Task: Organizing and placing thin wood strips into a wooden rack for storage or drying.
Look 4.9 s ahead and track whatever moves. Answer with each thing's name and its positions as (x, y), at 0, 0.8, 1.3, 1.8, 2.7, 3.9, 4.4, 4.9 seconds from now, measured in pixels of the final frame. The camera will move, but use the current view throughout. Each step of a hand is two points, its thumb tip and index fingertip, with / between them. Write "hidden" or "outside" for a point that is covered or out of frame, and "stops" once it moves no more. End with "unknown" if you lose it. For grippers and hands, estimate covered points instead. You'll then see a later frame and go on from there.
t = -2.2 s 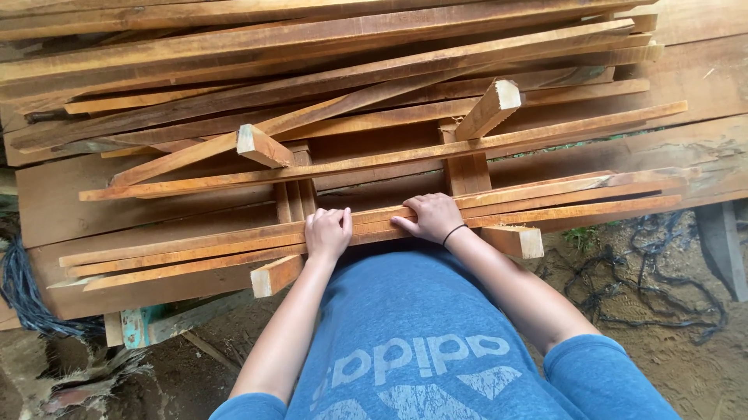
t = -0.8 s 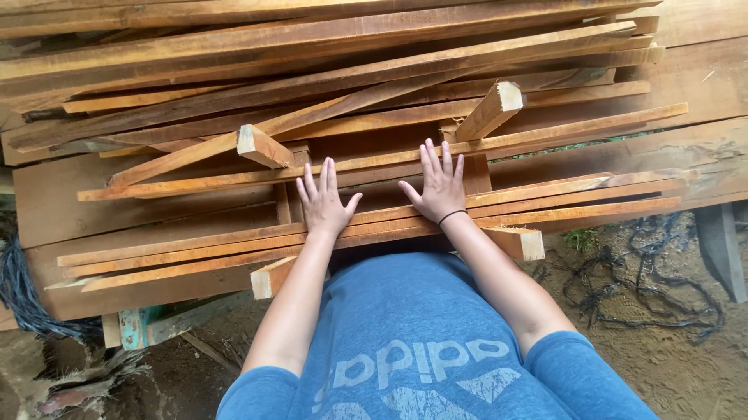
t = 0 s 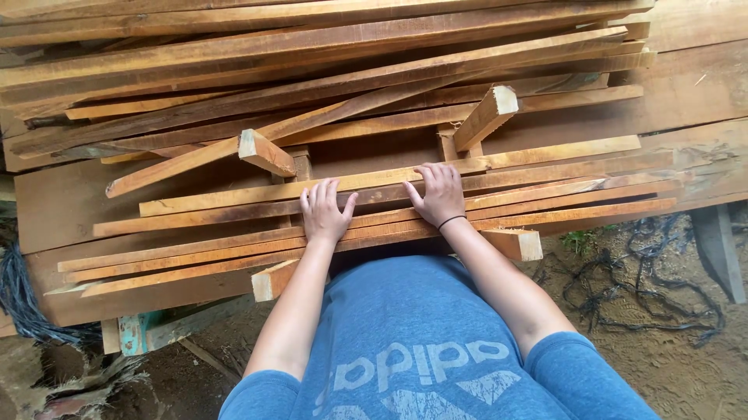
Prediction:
yellow wood strip with dark spot: (390, 177) (394, 167) (394, 167) (394, 167) (394, 167) (394, 190) (396, 192) (395, 207)
long orange wood strip with dark side: (386, 194) (389, 192) (392, 201) (393, 198) (393, 204) (391, 208) (391, 208) hidden
left hand: (357, 196)/(338, 182) (353, 196)/(339, 187) (352, 195)/(342, 195) (347, 194)/(341, 200) (342, 195)/(339, 207) (351, 191)/(334, 194) (343, 189)/(334, 201) (344, 205)/(338, 215)
right hand: (404, 184)/(416, 170) (405, 188)/(413, 176) (402, 188)/(414, 188) (404, 187)/(418, 187) (411, 185)/(425, 197) (399, 186)/(417, 178) (400, 184)/(420, 183) (401, 200)/(417, 202)

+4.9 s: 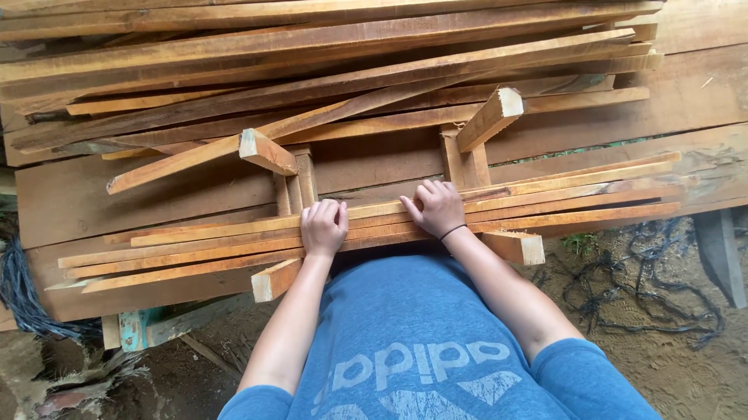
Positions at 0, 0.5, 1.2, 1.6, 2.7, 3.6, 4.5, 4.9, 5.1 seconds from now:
orange wood strip with angled tip: (381, 240) (381, 240) (381, 240) (381, 240) (374, 237) (375, 197) (376, 215) (382, 209) (380, 210)
orange-brown wood strip: (369, 233) (369, 233) (369, 233) (369, 233) (365, 229) (365, 185) stops
long tan wood strip with grey knot: (374, 222) (374, 222) (374, 222) (374, 222) (367, 219) (368, 175) stops
yellow wood strip with dark spot: (397, 207) (400, 206) (394, 207) (391, 204) (392, 204) (391, 159) (387, 164) stops
left hand: (345, 204)/(340, 214) (347, 203)/(341, 214) (348, 201)/(341, 211) (350, 202)/(346, 207) (339, 219)/(347, 223) (378, 205)/(375, 207) (353, 239)/(341, 214) (358, 237)/(344, 211) (354, 233)/(342, 208)
right hand: (403, 200)/(419, 202) (399, 204)/(413, 201) (395, 205)/(411, 201) (393, 227)/(400, 190) (413, 242)/(404, 194) (410, 208)/(411, 162) (414, 218)/(414, 200) (412, 227)/(415, 205) (408, 228)/(416, 199)

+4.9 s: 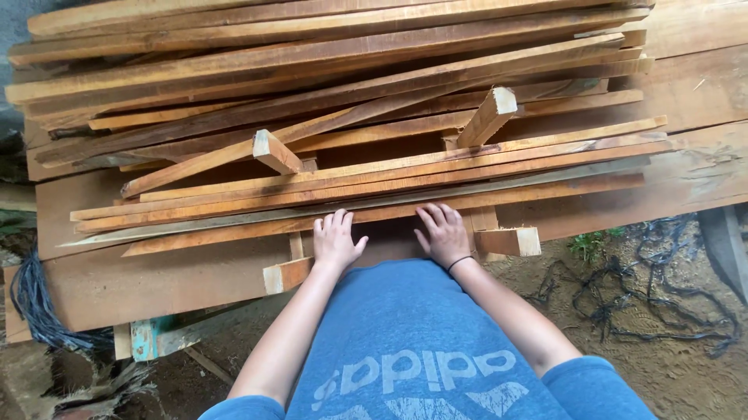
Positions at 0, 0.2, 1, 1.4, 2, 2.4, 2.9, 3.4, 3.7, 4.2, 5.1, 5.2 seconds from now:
orange wood strip with angled tip: (386, 213) (385, 214) (381, 240) (379, 238) (383, 238) (384, 235) (378, 239) stops
pale pointed wood strip: (365, 204) (365, 204) (365, 204) (365, 204) (365, 204) (365, 204) (365, 204) (365, 204) (365, 210) (364, 221) (364, 236) (363, 235)
left hand: (363, 242)/(349, 216) (359, 238)/(347, 214) (364, 248)/(349, 232) (356, 252)/(341, 240) (365, 242)/(351, 239) (363, 253)/(350, 237) (371, 255)/(358, 246) (364, 229)/(353, 207) (368, 230)/(350, 209) (360, 218)/(347, 222) (356, 227)/(350, 238) (355, 225)/(349, 235)
right hand: (416, 230)/(418, 208) (411, 232)/(419, 203) (414, 240)/(423, 215) (412, 242)/(421, 224) (408, 235)/(421, 230) (416, 247)/(421, 220) (406, 251)/(415, 233) (420, 224)/(431, 195) (423, 219)/(435, 192) (410, 222)/(423, 207) (412, 229)/(425, 223) (411, 228)/(424, 222)

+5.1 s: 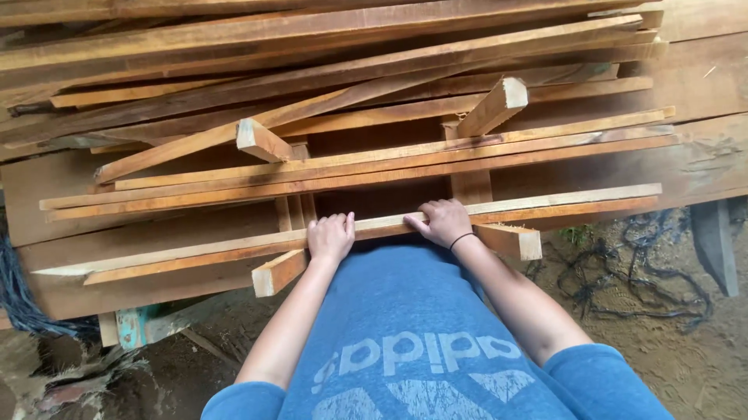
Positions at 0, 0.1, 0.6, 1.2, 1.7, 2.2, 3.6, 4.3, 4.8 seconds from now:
orange-brown wood strip: (360, 180) (360, 180) (360, 180) (363, 195) (368, 205) (372, 208) stops
dark reddish-brown wood strip: hidden hidden hidden hidden hidden (364, 180) (378, 191) (375, 200) (378, 203)
left hand: (351, 216)/(345, 226) (350, 214)/(344, 224) (352, 211)/(330, 182) (346, 217)/(326, 194) (340, 199)/(330, 207) (343, 205)/(336, 208) (339, 192)/(332, 190) (345, 194)/(336, 204) (353, 200)/(348, 186)
right hand: (409, 219)/(422, 213) (409, 219)/(422, 212) (400, 205)/(416, 168) (412, 214)/(424, 186) (411, 193)/(426, 191) (410, 199)/(424, 196) (412, 192)/(425, 174) (402, 191)/(421, 191) (407, 191)/(414, 173)

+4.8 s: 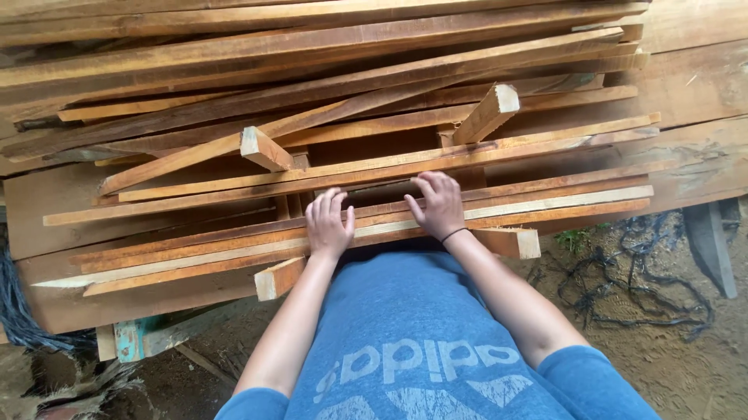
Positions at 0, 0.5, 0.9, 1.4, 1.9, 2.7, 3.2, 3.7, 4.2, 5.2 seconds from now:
long tan wood strip with grey knot: (362, 176) (363, 175) (369, 182) (379, 241) stops
left hand: (352, 207)/(347, 193) (346, 196)/(343, 172) (345, 194)/(342, 183) (356, 254)/(351, 241) (352, 250)/(353, 237) (350, 258)/(356, 238) (349, 251)/(354, 236) (354, 253)/(357, 231) (352, 253)/(358, 236) (366, 206)/(345, 183)
right hand: (405, 197)/(412, 180) (405, 184)/(400, 165) (403, 185)/(405, 170) (422, 241)/(423, 224) (423, 241)/(420, 224) (429, 246)/(424, 229) (420, 240)/(416, 227) (419, 246)/(418, 222) (420, 241)/(412, 229) (400, 201)/(416, 168)

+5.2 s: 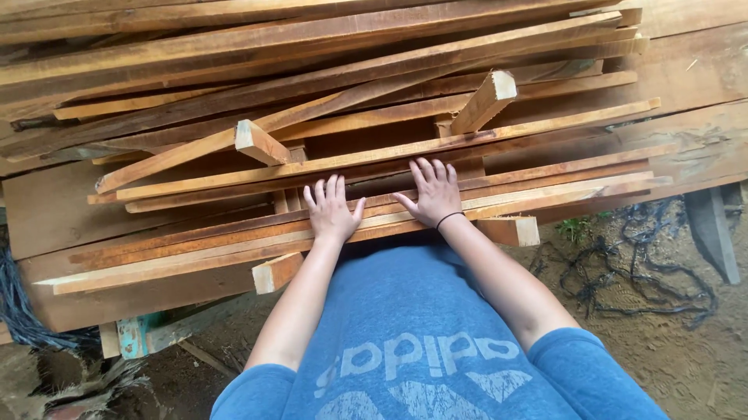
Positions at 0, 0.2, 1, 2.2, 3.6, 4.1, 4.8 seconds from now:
short brown wood strip: (372, 173) (374, 186) (376, 196) (374, 219) stops
yellow wood strip with dark spot: (383, 154) (383, 154) (383, 154) (383, 154) (385, 184) (387, 188) (388, 210)
left hand: (362, 201)/(341, 178) (361, 201)/(341, 185) (357, 199)/(344, 195) (356, 223)/(350, 220) (354, 194)/(341, 188) (348, 191)/(340, 187) (346, 206)/(341, 216)
right hand: (396, 195)/(412, 162) (396, 199)/(412, 175) (398, 197)/(413, 179) (401, 218)/(415, 207) (404, 189)/(415, 170) (402, 190)/(419, 175) (404, 202)/(420, 203)

